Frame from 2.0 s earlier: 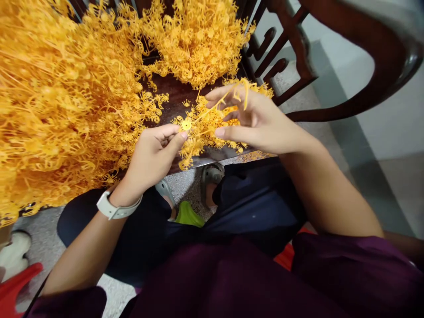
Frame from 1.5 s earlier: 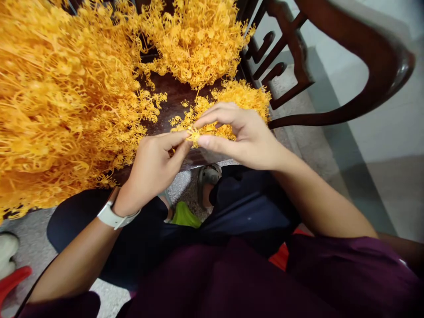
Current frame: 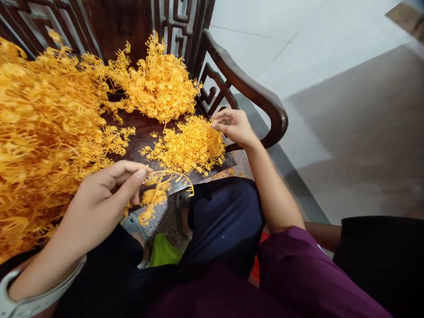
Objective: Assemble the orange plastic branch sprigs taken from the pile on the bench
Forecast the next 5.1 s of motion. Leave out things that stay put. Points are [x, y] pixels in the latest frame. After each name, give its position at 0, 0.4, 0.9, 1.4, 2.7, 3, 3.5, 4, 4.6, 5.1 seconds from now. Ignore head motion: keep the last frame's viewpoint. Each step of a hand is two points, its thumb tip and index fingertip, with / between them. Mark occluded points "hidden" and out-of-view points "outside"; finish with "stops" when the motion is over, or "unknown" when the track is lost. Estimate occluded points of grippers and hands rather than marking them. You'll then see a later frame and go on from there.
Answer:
orange plastic branch sprig: [159, 185] [149, 171] [152, 171] [154, 183] [158, 192] [151, 177] [140, 184] [149, 187] [147, 184] [121, 179]
left hand: [150, 174]/[152, 177] [151, 166]/[147, 157] [169, 176]/[144, 166] [159, 173]/[137, 165] [157, 165]/[144, 166] [152, 170]/[149, 170] unknown
right hand: [211, 127]/[213, 121] [208, 128]/[209, 125] [153, 188]/[165, 194] [157, 178]/[165, 179] [176, 193]/[166, 184] [174, 186]/[166, 183] [155, 202]/[150, 197] [163, 210]/[165, 209] [179, 171]/[187, 176] [209, 122]/[217, 129]

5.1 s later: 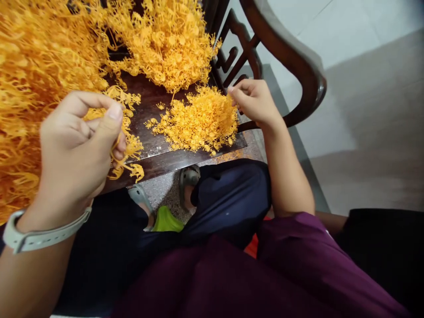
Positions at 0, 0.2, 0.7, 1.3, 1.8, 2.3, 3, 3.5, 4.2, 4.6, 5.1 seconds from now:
orange plastic branch sprig: [123, 141] [127, 139] [142, 136] [154, 140] [162, 137] [166, 158] [150, 148] [130, 119] [132, 118] [145, 127] [157, 143]
left hand: [124, 107]/[118, 108] [131, 112]/[121, 111] [146, 135]/[133, 104] [169, 148]/[157, 113] [179, 154]/[157, 111] [183, 182]/[177, 138] [163, 163]/[159, 130] [145, 125]/[118, 95] [165, 120]/[133, 113] [172, 130]/[139, 124] [176, 143]/[150, 139]
right hand: [225, 87]/[233, 98] [222, 92]/[233, 100] [227, 85]/[234, 92] [164, 150]/[171, 154] [167, 132]/[173, 132] [170, 158]/[182, 164] [213, 91]/[221, 94] [244, 105]/[237, 106] [167, 127]/[175, 127] [159, 123]/[167, 128] [164, 135]/[178, 138]

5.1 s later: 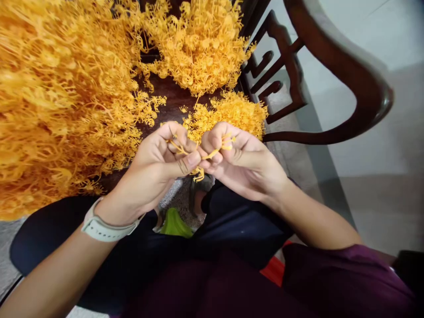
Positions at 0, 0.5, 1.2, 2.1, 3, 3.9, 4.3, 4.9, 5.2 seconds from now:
orange plastic branch sprig: [197, 156] [182, 145] [182, 143] [182, 138] [148, 144] [163, 145] hidden hidden hidden
orange plastic branch sprig: hidden hidden hidden hidden hidden hidden [84, 142] [160, 168] [186, 167]
left hand: [223, 161]/[186, 149] [202, 141]/[172, 133] [186, 143]/[177, 126] [202, 141]/[176, 128] [162, 135]/[139, 101] [166, 126]/[163, 116] outside/[5, 116] unknown
right hand: [212, 152]/[217, 152] [244, 112]/[239, 121] [261, 103]/[262, 97] [200, 159]/[200, 155] [235, 121]/[226, 139] [258, 98]/[256, 99] unknown

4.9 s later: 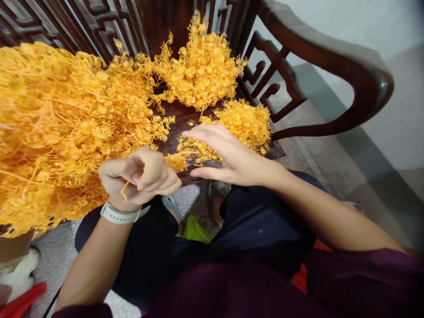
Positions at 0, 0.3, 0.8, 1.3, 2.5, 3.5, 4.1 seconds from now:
orange plastic branch sprig: [169, 164] [185, 163] [205, 168] [182, 143] [191, 165] [168, 148] [197, 149]
left hand: [143, 171]/[130, 184] [138, 134]/[159, 151] [208, 166]/[205, 154] [191, 146]/[182, 165] [198, 142]/[183, 175] [162, 138]/[166, 143] [184, 124]/[194, 131]
right hand: [195, 172]/[184, 141] [193, 160]/[198, 167] [205, 150]/[211, 159] [193, 179]/[194, 145] [206, 156]/[207, 163] [257, 109]/[251, 107] [203, 155]/[204, 152]

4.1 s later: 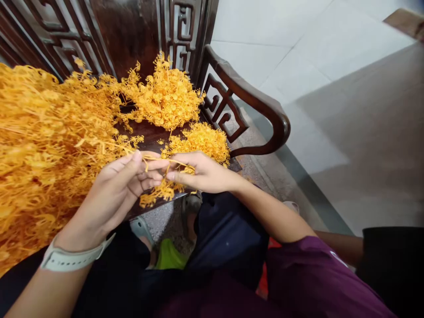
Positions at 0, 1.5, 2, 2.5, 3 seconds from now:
orange plastic branch sprig: [161, 177] [166, 172] [166, 170] [175, 176] [179, 186]
left hand: [147, 154]/[159, 159] [147, 173]/[153, 172] [145, 174]/[151, 173] [170, 174]/[167, 177] [165, 177]/[162, 174]
right hand: [166, 182]/[169, 177] [178, 149]/[187, 151] [178, 153]/[182, 155] [169, 179]/[157, 161] [165, 182]/[168, 181]

